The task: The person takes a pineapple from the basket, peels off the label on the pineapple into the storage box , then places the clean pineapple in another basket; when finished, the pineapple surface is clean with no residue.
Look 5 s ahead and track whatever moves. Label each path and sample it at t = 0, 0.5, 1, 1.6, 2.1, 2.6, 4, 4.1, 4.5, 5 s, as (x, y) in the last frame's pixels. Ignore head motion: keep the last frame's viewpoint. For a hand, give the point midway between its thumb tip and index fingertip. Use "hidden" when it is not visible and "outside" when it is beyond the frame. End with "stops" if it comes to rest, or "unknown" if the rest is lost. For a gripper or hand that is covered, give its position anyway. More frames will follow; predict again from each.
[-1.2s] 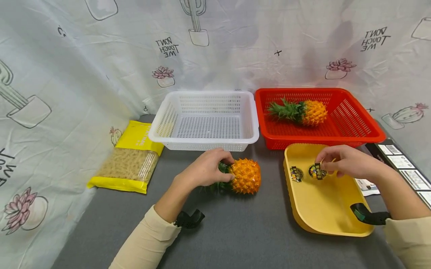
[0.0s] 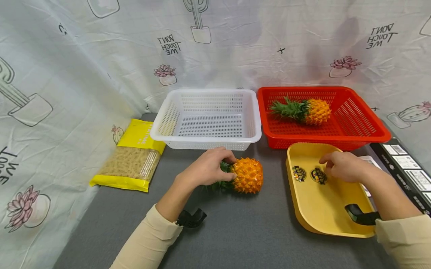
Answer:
small orange pineapple with green leaves: (240, 176) (240, 175) (240, 175) (240, 175) (237, 176) (248, 175) (310, 116) (313, 113) (317, 108) (314, 116)
left hand: (234, 172) (234, 172) (234, 172) (234, 171) (233, 158) (221, 141) stops
right hand: (324, 169) (293, 155) (255, 162) (241, 175) (244, 174) (257, 177) (318, 116) (322, 111) (330, 107) (325, 115)

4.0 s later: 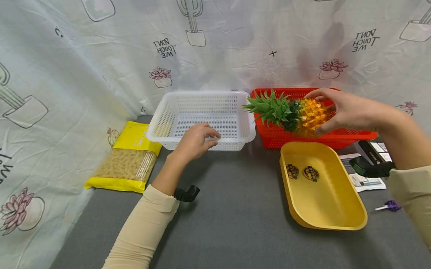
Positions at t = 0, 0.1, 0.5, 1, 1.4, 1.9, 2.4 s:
small orange pineapple with green leaves: (301, 115) (304, 113) (308, 108) (306, 116) (304, 121) (301, 123) (302, 124)
right hand: (309, 115) (313, 110) (320, 107) (316, 115) (315, 122) stops

